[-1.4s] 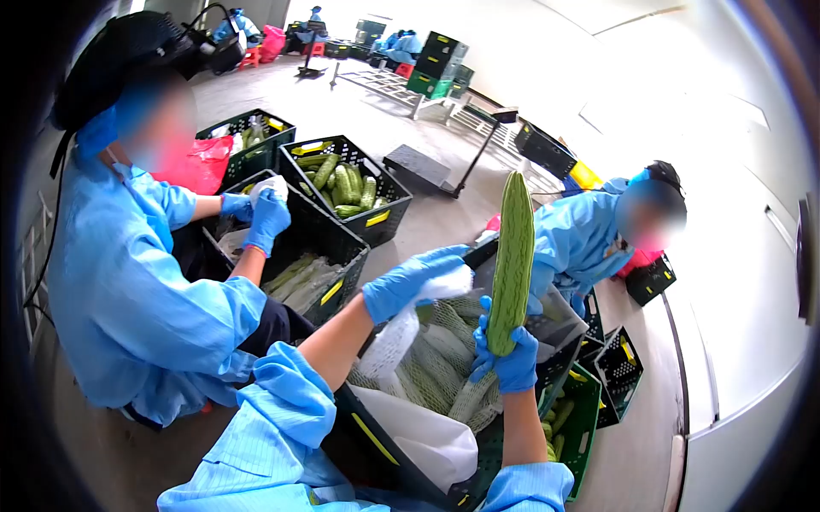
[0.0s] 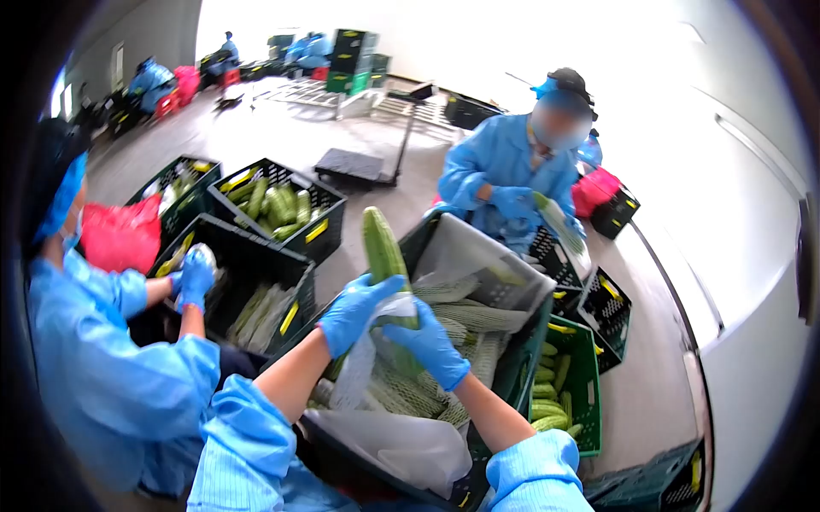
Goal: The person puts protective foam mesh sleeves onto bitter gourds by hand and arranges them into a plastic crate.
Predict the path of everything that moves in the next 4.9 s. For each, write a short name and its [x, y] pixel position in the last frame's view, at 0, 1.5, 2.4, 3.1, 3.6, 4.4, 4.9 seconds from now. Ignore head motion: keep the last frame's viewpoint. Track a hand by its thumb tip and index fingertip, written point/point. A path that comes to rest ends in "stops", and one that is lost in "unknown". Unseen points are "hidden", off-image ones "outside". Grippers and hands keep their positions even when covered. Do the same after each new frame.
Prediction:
long green bitter gourd: [391, 284] [374, 308] [372, 320] [370, 308] [370, 300] [401, 299] [425, 284]
white foam mesh sleeve: [363, 352] [339, 330] [331, 326] [335, 321] [339, 321] [333, 301] [351, 294]
left hand: [399, 281]/[402, 282] [321, 241]/[345, 244] [316, 236]/[335, 238] [322, 236]/[338, 235] [338, 244]/[350, 237] [273, 237]/[290, 229] [281, 223]/[249, 209]
right hand: [385, 328]/[397, 301] [385, 354]/[380, 324] [389, 348]/[367, 344] [377, 346]/[376, 328] [378, 359]/[390, 325] [403, 330]/[381, 324] [429, 311]/[402, 301]

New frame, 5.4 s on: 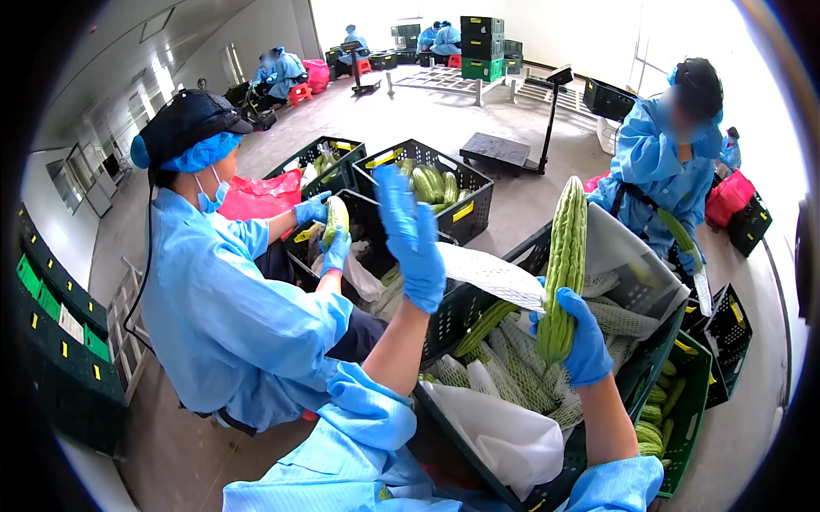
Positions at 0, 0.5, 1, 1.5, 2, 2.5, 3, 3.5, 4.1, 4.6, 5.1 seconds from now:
long green bitter gourd: [564, 269] [614, 244] [568, 236] [568, 243] [571, 255] [484, 321] [495, 315] [496, 313] [518, 317] [547, 292] [535, 266]
white foam mesh sleeve: [489, 274] [562, 242] [541, 280] [543, 274] [513, 243] [458, 197] [467, 182] [446, 204] [468, 196] [535, 193] [518, 185]
left hand: [425, 205]/[381, 175] [560, 300]/[551, 254] [545, 283]/[554, 245] [539, 283]/[538, 274] [481, 224]/[481, 217] [426, 204]/[427, 189] [435, 201]/[431, 188] [453, 210]/[447, 201] [495, 236]/[493, 223] [539, 275]/[541, 254] [451, 206]/[462, 192]
right hand: [565, 293]/[542, 284] [584, 281]/[592, 265] [541, 297]/[569, 268] [541, 300]/[563, 277] [554, 300]/[554, 276] [507, 372]/[474, 353] [508, 353]/[481, 344] [492, 357]/[498, 338] [504, 343]/[522, 323] [527, 317]/[571, 265] [515, 325]/[551, 272]

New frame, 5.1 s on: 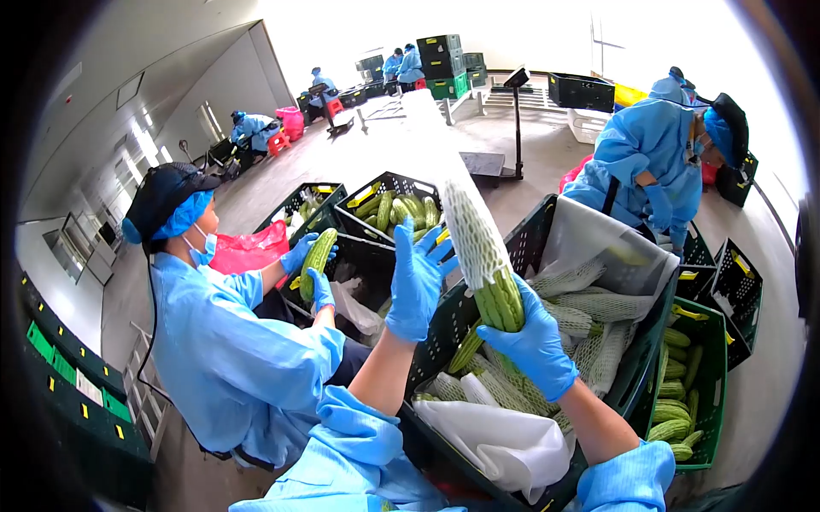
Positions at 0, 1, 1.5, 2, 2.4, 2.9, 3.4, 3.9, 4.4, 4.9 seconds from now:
long green bitter gourd: [491, 271] [454, 271] [479, 265] [459, 260] [445, 265] [471, 245] [453, 225] [497, 252] [470, 237] [499, 217]
white foam mesh sleeve: [459, 198] [423, 227] [448, 224] [430, 231] [425, 239] [457, 227] [443, 209] [493, 227] [460, 220] [490, 200]
left hand: [398, 232]/[415, 217] [429, 239]/[466, 246] [483, 262]/[501, 266] [370, 222]/[415, 200] [403, 226]/[445, 223] [483, 260]/[500, 261] [483, 262]/[494, 248] [499, 278]/[517, 272] [477, 259]/[490, 249] [478, 256]/[492, 231]
right hand: [481, 332]/[510, 274] [475, 325]/[475, 322] [496, 312]/[495, 310] [492, 317]/[488, 310] [467, 337]/[482, 320] [491, 321]/[507, 304] [524, 290]/[533, 278] [528, 299]/[526, 276] [497, 319]/[513, 276] [513, 299]/[502, 287]

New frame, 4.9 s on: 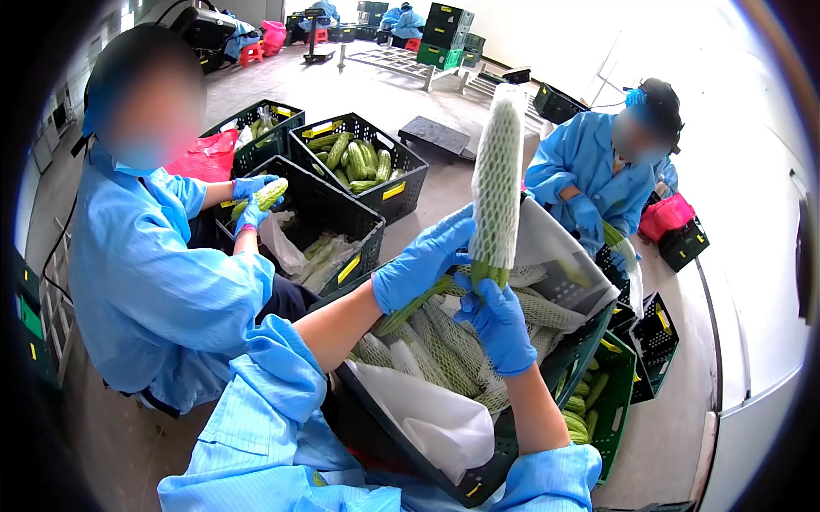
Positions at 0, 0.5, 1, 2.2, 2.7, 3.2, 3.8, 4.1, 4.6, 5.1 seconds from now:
long green bitter gourd: [496, 198] [518, 195] [550, 200] [436, 197] [504, 240] [556, 290] [572, 319] [566, 319] stops
white foam mesh sleeve: [497, 179] [520, 180] [551, 200] [436, 204] [502, 245] [552, 293] [570, 320] [564, 320] stops
left hand: [475, 229]/[487, 209] [474, 269]/[485, 232] [473, 289]/[501, 285] [441, 208]/[447, 202] [498, 294]/[498, 257] [428, 232]/[398, 200] [440, 242]/[415, 247] stops
right hand: [487, 281]/[473, 265] [498, 291]/[475, 269] [505, 292]/[495, 269] [472, 291]/[497, 248] [452, 300]/[479, 263] [518, 292]/[529, 291] [543, 315]/[551, 323] [543, 316]/[547, 324] [474, 331]/[484, 297] [468, 326]/[479, 296]

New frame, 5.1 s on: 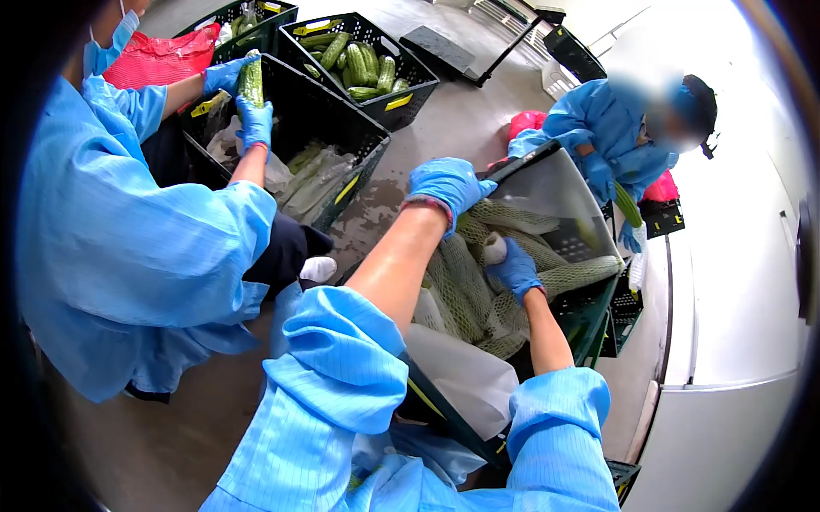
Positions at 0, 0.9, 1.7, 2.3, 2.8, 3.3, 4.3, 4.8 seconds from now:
bitter gourd in white mesh sleeve: [495, 251] [560, 263] [522, 242] [450, 150] [538, 211] [501, 157] [487, 152] [474, 151]
plump bumpy bitter gourd: [251, 83] [251, 83] [251, 83] [251, 83] [251, 83] [251, 83] [528, 293] [514, 265]
left hand: [496, 186]/[458, 185] [539, 222]/[562, 207] [574, 236]/[559, 228] [427, 104]/[472, 119] [521, 311]/[558, 329] [540, 386]/[557, 343] [539, 395]/[565, 382] [525, 342]/[535, 328]
right hand: [487, 270]/[501, 239] [602, 267]/[586, 252] [528, 256]/[514, 267] [526, 274]/[514, 264] [530, 259]/[528, 240] [532, 261]/[523, 244] [612, 335]/[570, 248] [583, 254]/[554, 245]

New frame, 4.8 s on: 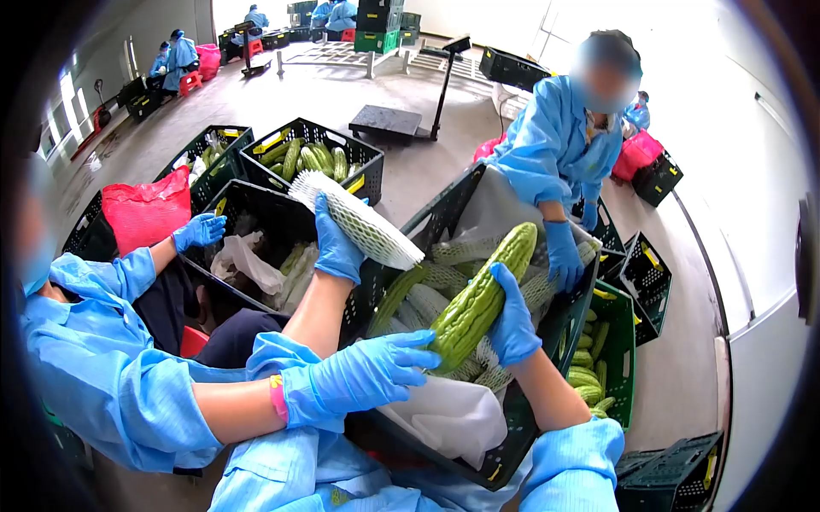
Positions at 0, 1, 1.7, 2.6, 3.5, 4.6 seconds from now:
plump bumpy bitter gourd: [480, 298] [492, 278] [537, 303] [637, 326] [604, 387] hidden
left hand: [416, 372]/[433, 357] [330, 197]/[362, 195] [321, 193]/[355, 191] [325, 191]/[357, 194] [345, 181]/[375, 189] [320, 203]/[358, 193]
right hand: [501, 267]/[480, 270] [492, 271]/[501, 254] [593, 265]/[553, 242] [666, 324]/[645, 308] [614, 389]/[605, 396] [466, 274]/[455, 269]

